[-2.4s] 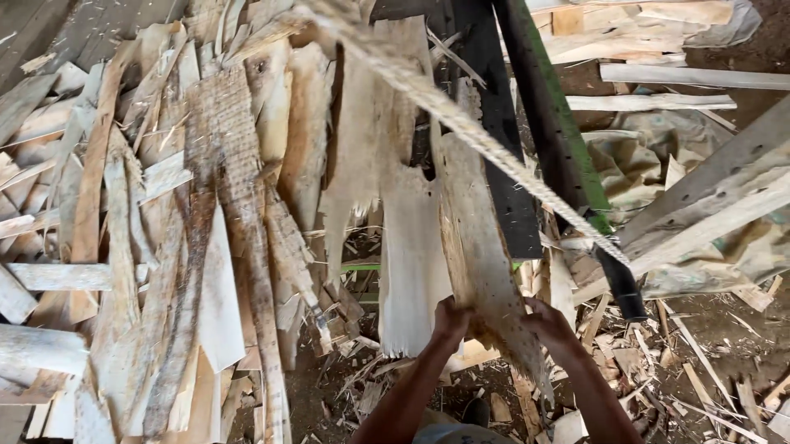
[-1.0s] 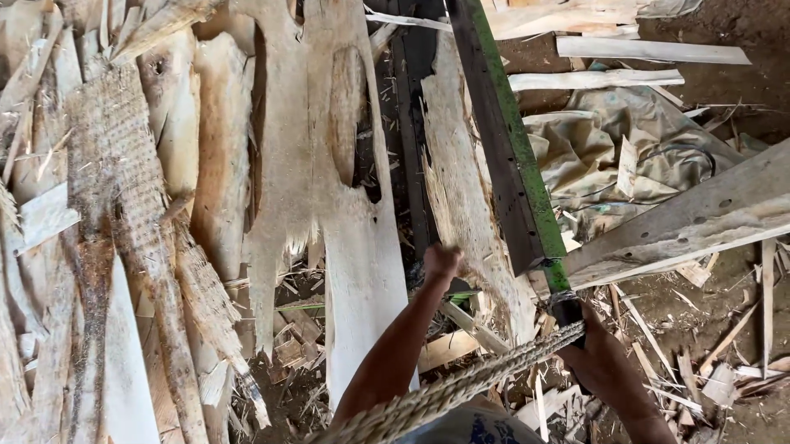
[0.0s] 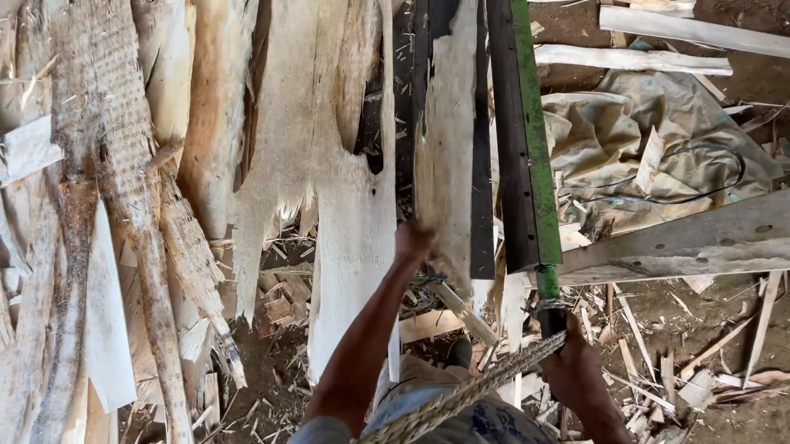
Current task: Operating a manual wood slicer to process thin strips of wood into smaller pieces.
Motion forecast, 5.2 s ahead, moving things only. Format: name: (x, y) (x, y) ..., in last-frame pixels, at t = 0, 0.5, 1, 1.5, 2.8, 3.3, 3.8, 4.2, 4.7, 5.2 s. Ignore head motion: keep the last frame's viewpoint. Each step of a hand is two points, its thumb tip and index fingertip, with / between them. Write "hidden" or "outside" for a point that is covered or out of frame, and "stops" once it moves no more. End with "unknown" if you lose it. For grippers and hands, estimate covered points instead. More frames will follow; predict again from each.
green slicer blade lever with black handle: (523, 148) (541, 148) (520, 148) (535, 171) (520, 169) (547, 156) (540, 150) (536, 151) stops
short pale wood strip: (447, 148) (390, 171) (380, 187) (387, 177) (349, 161) (368, 146) (472, 205) (475, 213) (470, 198) (484, 142)
left hand: (431, 234)/(429, 237) (358, 249)/(351, 242) (372, 220)/(385, 223) (377, 198)/(392, 201) (351, 176)/(348, 176) (385, 155)/(374, 151) (441, 254)/(415, 221) (438, 290)/(424, 275) (456, 276)/(450, 268) (470, 217)/(452, 195)
right hand: (538, 346)/(558, 314) (552, 347)/(569, 315) (549, 356)/(567, 316) (545, 348)/(569, 323) (519, 332)/(535, 317) (552, 343)/(570, 313) (542, 342)/(562, 318) (542, 348)/(561, 317) (547, 350)/(563, 317) (537, 339)/(558, 306)

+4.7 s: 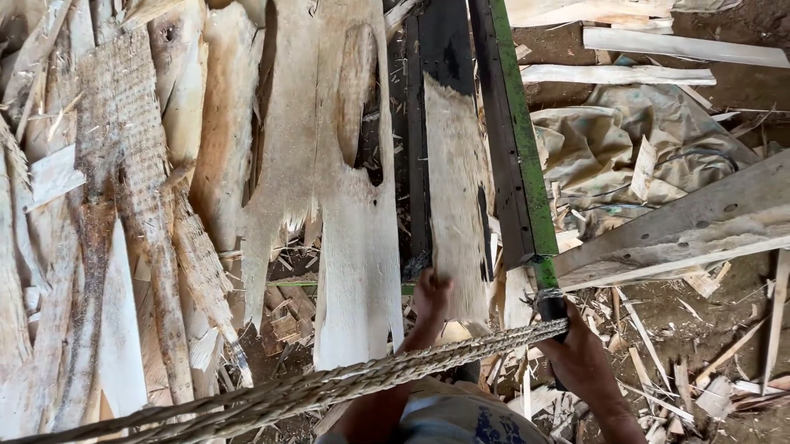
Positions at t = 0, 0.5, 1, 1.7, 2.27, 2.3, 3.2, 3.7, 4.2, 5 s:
green slicer blade lever with black handle: (512, 148) (513, 149) (506, 158) (500, 159) (501, 161) (500, 162) (518, 156) (506, 168) (504, 163) (517, 161)
short pale wood strip: (458, 203) (468, 151) (458, 151) (420, 197) (398, 226) (398, 226) (357, 194) (356, 199) (363, 203) (386, 222)
left hand: (449, 279)/(444, 272) (460, 222)/(442, 202) (455, 219)/(436, 198) (357, 270)/(361, 247) (408, 211)/(393, 200) (406, 209)/(393, 199) (387, 187)/(389, 179) (382, 181)/(382, 175) (361, 167)/(356, 162) (417, 301)/(371, 287)
right hand: (535, 337)/(549, 306) (528, 331)/(547, 299) (544, 329)/(550, 304) (529, 341)/(538, 316) (534, 351)/(548, 310) (534, 351)/(548, 310) (553, 333)/(563, 302) (522, 342)/(535, 324) (530, 341)/(546, 319) (530, 344)/(535, 338)

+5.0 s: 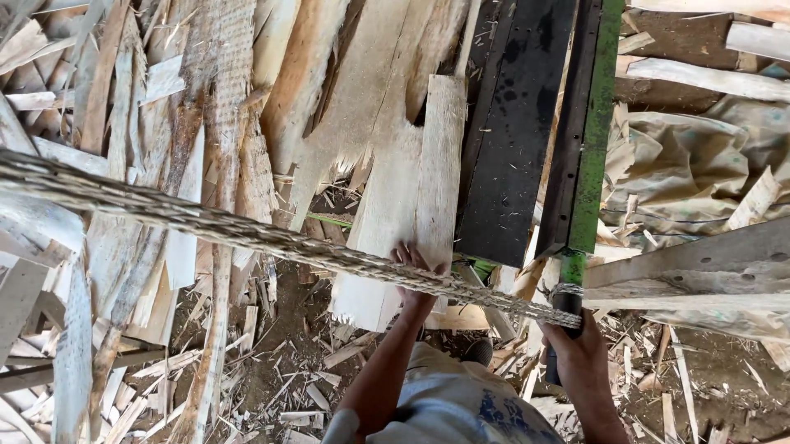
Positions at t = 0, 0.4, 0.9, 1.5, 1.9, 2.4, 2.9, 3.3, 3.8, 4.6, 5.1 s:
green slicer blade lever with black handle: (584, 142) (583, 141) (576, 149) (576, 149) (576, 149) (576, 149) (595, 151) (586, 142) (577, 147) (561, 148) (606, 104)
short pale wood strip: (438, 185) (449, 181) (437, 177) (363, 205) (257, 220) (488, 160) (521, 179) (530, 155) (528, 146) (505, 158) (418, 147)
left hand: (447, 266)/(408, 241) (441, 256)/(412, 232) (441, 279)/(421, 234) (305, 268)/(317, 265) (68, 147)/(67, 139) (424, 243)/(432, 217) (490, 266)/(488, 250) (502, 237)/(498, 214) (502, 228)/(500, 206) (462, 242)/(466, 223) (402, 275)/(404, 256)
right hand: (545, 320)/(553, 318) (550, 317)/(554, 315) (479, 327)/(484, 313) (438, 262)/(477, 238) (419, 291)/(430, 263) (492, 286)/(494, 282) (607, 314)/(591, 293) (545, 322)/(576, 291) (559, 323)/(597, 288) (533, 329)/(558, 301) (568, 340)/(583, 321)

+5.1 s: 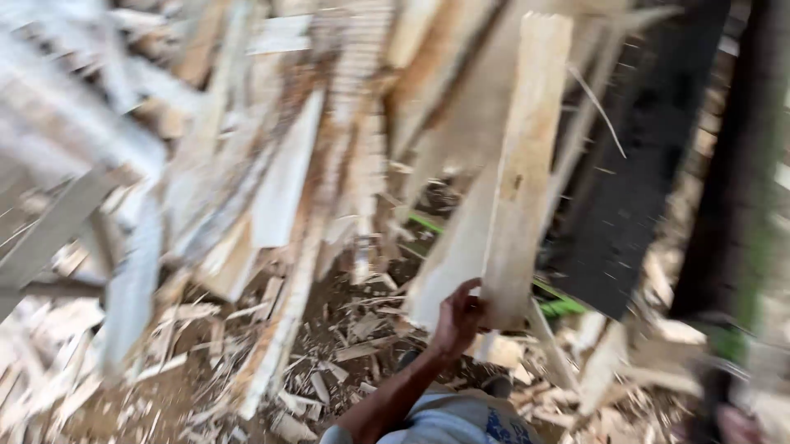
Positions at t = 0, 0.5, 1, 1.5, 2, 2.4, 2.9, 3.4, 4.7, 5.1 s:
green slicer blade lever with black handle: (747, 185) (766, 208) (787, 233) stops
short pale wood strip: (525, 173) (168, 99) (69, 205) hidden hidden hidden hidden hidden hidden hidden
wide wood sheet with oval hole: (469, 222) (469, 222) (541, 197) (539, 198) (538, 215) (555, 212) (574, 239) (629, 278) (633, 271) (621, 272)
long wood strip with wide end and jagged tail: (463, 105) (463, 105) (463, 105) (463, 105) (463, 105) (463, 105) (529, 138) (584, 186) (624, 174) (606, 169)
left hand: (477, 300)/(479, 279) (213, 168)/(219, 162) (443, 314)/(443, 289) (451, 310)/(441, 279) (454, 316)/(455, 307) (447, 307)/(450, 281) (457, 235)/(442, 205) (498, 254)/(490, 225) (555, 255)/(545, 235) (526, 233)/(524, 239)

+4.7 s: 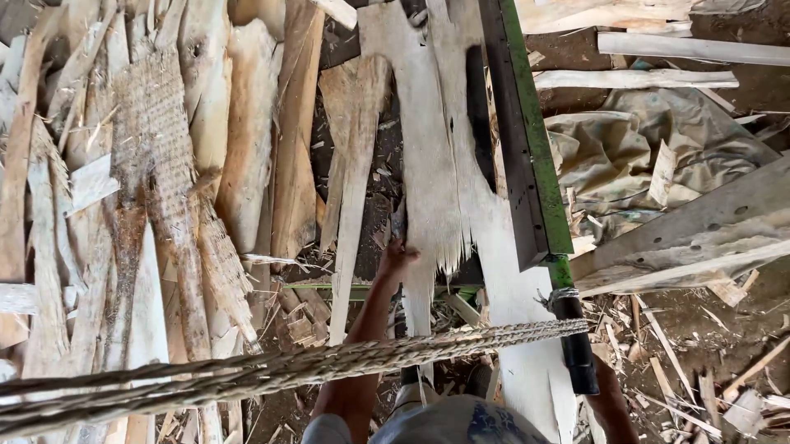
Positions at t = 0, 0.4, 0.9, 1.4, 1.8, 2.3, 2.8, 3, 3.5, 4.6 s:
wide wood sheet with oval hole: (500, 222) (496, 226) (505, 242) (473, 272) (470, 264) (493, 279) (515, 293) (524, 298) (580, 358) (515, 320)
long wood strip with wide end and jagged tail: (426, 160) (421, 159) (371, 197) (337, 227) (338, 225) (344, 240) (337, 232) (335, 222) (357, 211) (404, 178)
left hand: (419, 252)/(407, 237) (397, 241)/(399, 246) (359, 318)/(353, 309) (336, 339)/(330, 332) (339, 293)/(335, 292) (347, 333)/(342, 329) (323, 317)/(313, 312) (319, 318)/(313, 312) (343, 291)/(332, 288) (389, 265)/(379, 242)
right hand: (571, 363)/(567, 359) (591, 359)/(585, 356) (579, 377)/(579, 370) (554, 376)/(591, 346) (524, 381)/(530, 371) unknown

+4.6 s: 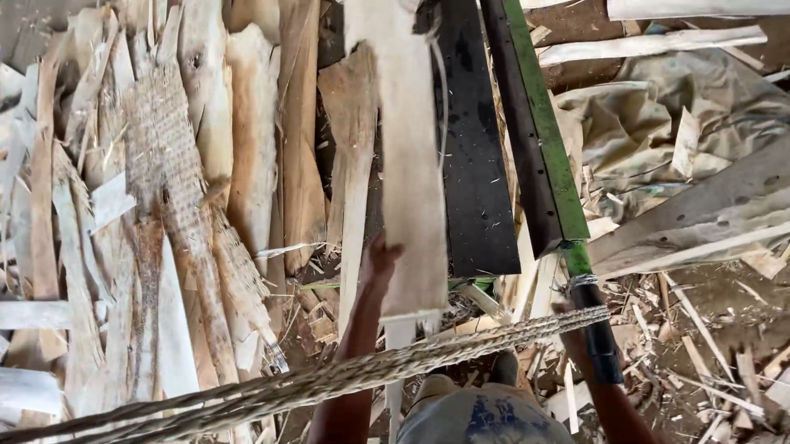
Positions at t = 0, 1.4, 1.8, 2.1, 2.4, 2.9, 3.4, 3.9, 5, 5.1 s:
green slicer blade lever with black handle: (536, 142) (509, 126) (494, 139) (507, 133) (514, 136) (515, 138) (527, 160) (527, 160) (530, 152) (521, 153)
long wood strip with wide end and jagged tail: (409, 160) (464, 133) (460, 140) (440, 144) (419, 162) (417, 149) (438, 157) (437, 154) (315, 233) (313, 236)
left hand: (400, 249)/(388, 228) (460, 209)/(450, 187) (457, 213)/(445, 185) (430, 217)/(420, 189) (417, 243)/(395, 212) (450, 226)/(419, 207) (443, 239)/(443, 237) (427, 211)/(427, 213) (423, 222)/(412, 219) (430, 221)/(424, 219)
right hand: (567, 306)/(575, 285) (556, 299)/(561, 272) (523, 319)/(532, 299) (549, 318)/(556, 286) (550, 317)/(559, 288) (561, 324)/(556, 299) (468, 290)/(474, 275) (470, 329)/(475, 325) (560, 325)/(562, 287) (558, 330)/(561, 287)

